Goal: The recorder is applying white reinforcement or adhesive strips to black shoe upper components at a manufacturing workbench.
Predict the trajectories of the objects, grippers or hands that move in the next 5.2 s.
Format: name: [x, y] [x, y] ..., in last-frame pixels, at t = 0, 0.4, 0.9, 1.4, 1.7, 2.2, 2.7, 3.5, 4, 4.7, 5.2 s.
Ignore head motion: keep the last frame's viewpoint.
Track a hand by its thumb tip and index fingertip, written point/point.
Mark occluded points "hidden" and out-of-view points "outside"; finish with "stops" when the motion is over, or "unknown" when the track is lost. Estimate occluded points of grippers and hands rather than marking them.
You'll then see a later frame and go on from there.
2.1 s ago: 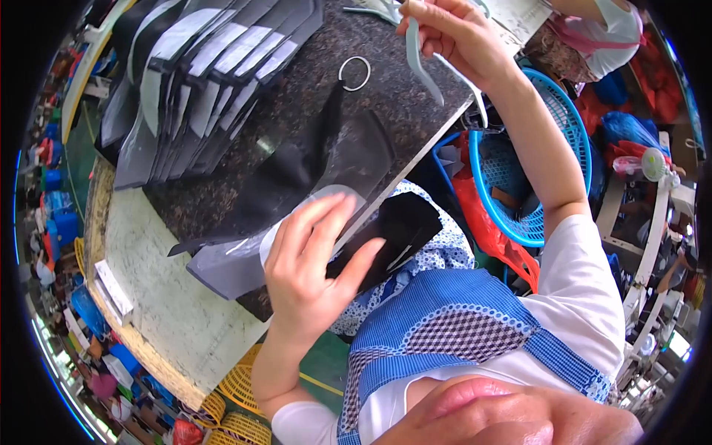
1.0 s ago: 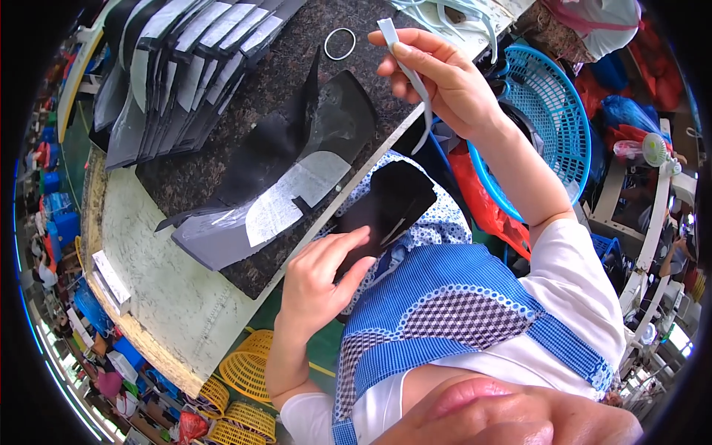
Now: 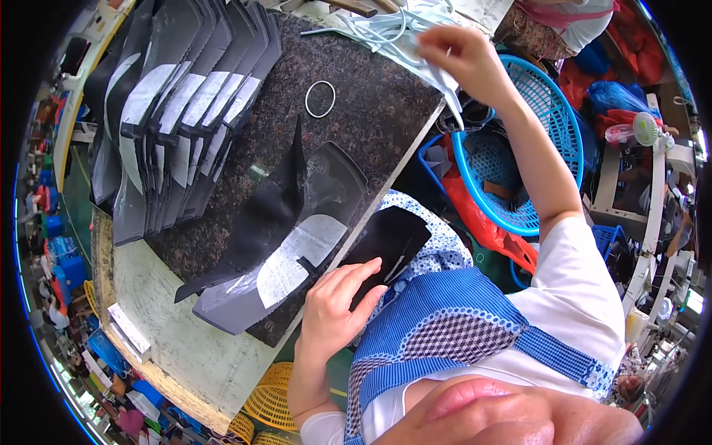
black shoe upper: [284, 239] [284, 239] [284, 239] [284, 239] [284, 239] [284, 239] [284, 239] [305, 220] [304, 225] [310, 238] [308, 234]
white reinforcement strip: hidden [417, 63] [414, 39] [330, 137] [328, 135] [288, 129] [245, 237] [342, 259] [293, 283] [294, 261] [298, 247]
left hand: [381, 289]/[379, 259] [394, 293]/[393, 263] [384, 287]/[383, 257] [361, 161]/[351, 155] [347, 163]/[339, 155] [249, 189]/[237, 178] [262, 248]/[262, 226] [326, 307]/[305, 296] [331, 315]/[307, 304] [301, 313]/[289, 291] [323, 273]/[303, 243]
right hand: [418, 54]/[416, 48] [407, 75]/[425, 75] [424, 26]/[400, 23] [357, 144]/[343, 145] [361, 163]/[352, 144] [410, 42]/[391, 46] [313, 169]/[286, 150] [311, 229]/[347, 262] [294, 288]/[295, 280] [300, 243]/[304, 228] [302, 206]/[304, 186]

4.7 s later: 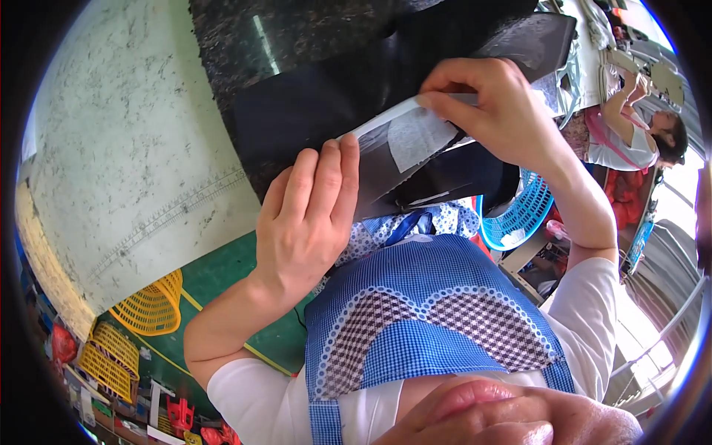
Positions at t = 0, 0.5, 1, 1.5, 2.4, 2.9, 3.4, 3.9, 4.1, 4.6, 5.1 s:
black shoe upper: [389, 106] [398, 98] [393, 77] [393, 71] [426, 97] [394, 115] [410, 115] [376, 123] [370, 125] [371, 130] [371, 136]
white reinforcement strip: [395, 112] [402, 103] [372, 98] [370, 101] [316, 136] [294, 136] [311, 127] [325, 120] [324, 121] [320, 122] [317, 122]
left hand: [329, 182]/[348, 142] [413, 150]/[426, 104] [417, 121]/[415, 93] [436, 133]/[451, 70] [451, 133]/[444, 133] [437, 133]/[436, 135] [350, 128]/[382, 105] [285, 138]/[284, 109] [288, 132]/[295, 103] [278, 147]/[290, 110] [288, 155]/[295, 142]
right hand: [429, 102]/[431, 92] [451, 75]/[458, 63] [462, 70]/[474, 61] [468, 59]/[474, 56] [485, 17]/[465, 39] [496, 96]/[484, 72] [464, 131]/[451, 107] [386, 122]/[386, 104] [387, 119]/[380, 101] [385, 121]/[387, 110] [372, 114]/[386, 106]

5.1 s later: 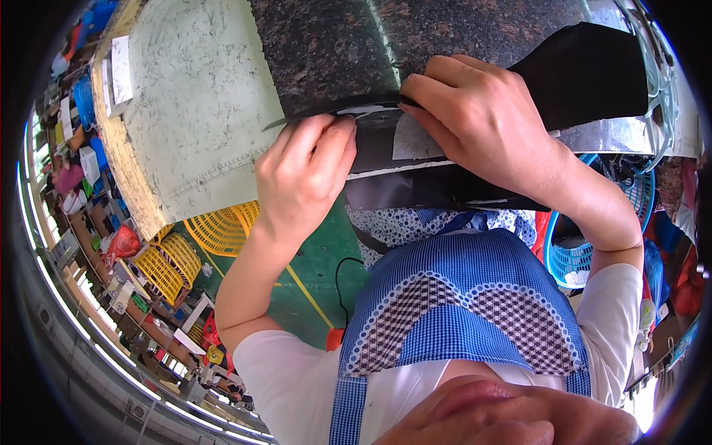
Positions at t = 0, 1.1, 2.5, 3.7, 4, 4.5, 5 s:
black shoe upper: [417, 128] [419, 122] [457, 126] [484, 185] stops
black shoe upper: hidden hidden hidden hidden [497, 28] [459, 87] [443, 89]
white reinforcement strip: hidden hidden hidden [649, 57] [654, 85] [697, 218] [408, 133]
left hand: [344, 133]/[347, 123] [334, 118]/[326, 72] [411, 194]/[446, 141] unknown
right hand: [420, 108]/[433, 102] [445, 140]/[417, 107] [515, 170]/[499, 148] [651, 66]/[656, 72] unknown

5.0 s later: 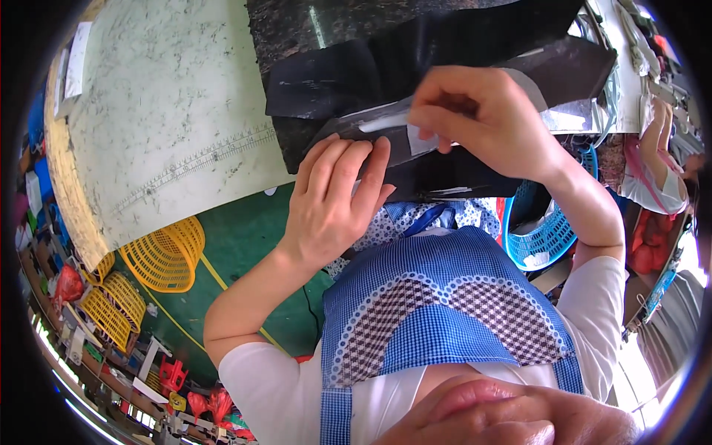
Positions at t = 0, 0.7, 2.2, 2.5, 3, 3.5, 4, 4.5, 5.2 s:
black shoe upper: [417, 83] [429, 88] [459, 75] [420, 104] [414, 102] [434, 99] [436, 93] [428, 107] [393, 121]
white reinforcement strip: [395, 120] [434, 94] [481, 68] [489, 87] [500, 119] [473, 100] [441, 81] hidden hidden
left hand: [384, 184]/[382, 145] [407, 176]/[406, 111] [448, 71]/[426, 52] [475, 129]/[468, 118] [456, 117]/[453, 119] [396, 89]/[411, 72] [414, 84]/[405, 60] [345, 109]/[360, 83] [305, 127]/[329, 99]
right hand: [421, 115]/[425, 115] [466, 84]/[479, 78] [517, 90]/[512, 63] [525, 49]/[520, 62] [530, 108]/[519, 80] [503, 94]/[485, 87] [469, 70]/[462, 64] [470, 129]/[476, 102] [440, 141]/[390, 105]

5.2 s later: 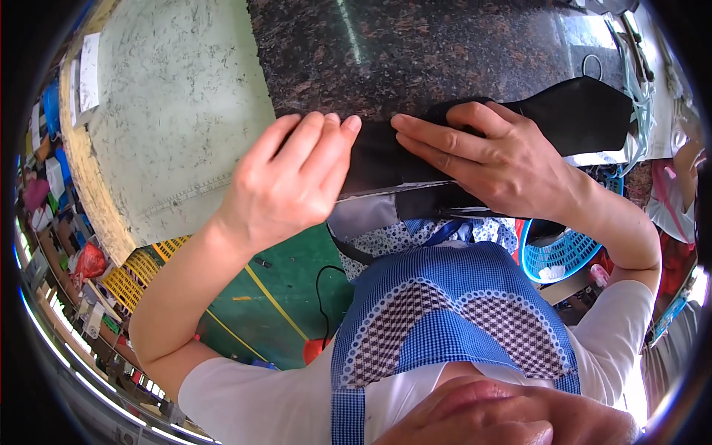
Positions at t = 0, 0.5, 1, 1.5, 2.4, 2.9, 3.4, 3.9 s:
black shoe upper: [412, 150] [426, 145] [431, 135] [442, 140] [452, 138] [466, 135] [481, 143] [492, 219]
left hand: [325, 151]/[348, 125] [314, 171]/[326, 145] [336, 144]/[305, 102] [326, 130]/[331, 112] [296, 163]/[322, 138] [407, 213]/[440, 160] [431, 174]/[449, 139] unknown
right hand: [459, 171]/[410, 134] [486, 180]/[473, 160] [396, 97]/[422, 94] [398, 141]/[387, 114] [418, 184]/[391, 154] [493, 175]/[483, 157] [476, 171]/[463, 144] [503, 209]/[497, 185]

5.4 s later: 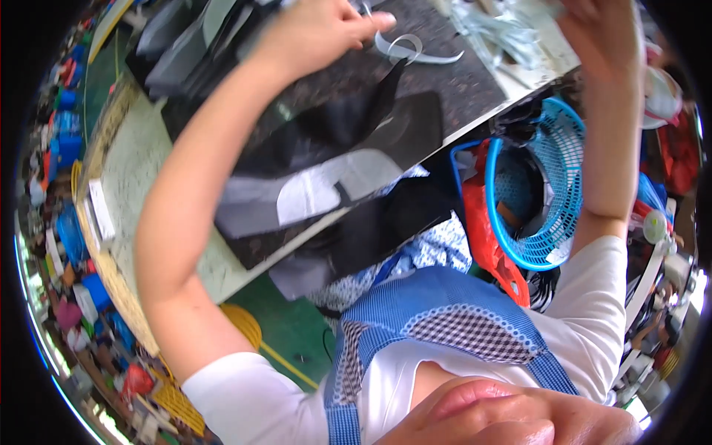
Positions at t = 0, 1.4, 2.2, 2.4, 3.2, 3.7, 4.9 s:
black shoe upper: [328, 156] [330, 179] [318, 167] [318, 162] [351, 166] [327, 198] [312, 216]
white reinforcement strip: [553, 9] [333, 179] [324, 170] [310, 182] hidden hidden hidden
left hand: [383, 33]/[364, 23] [335, 248]/[314, 206] [347, 197]/[350, 160] [376, 193]/[372, 135] [356, 190]/[356, 189] [367, 198]/[362, 200] [266, 249]/[278, 221]

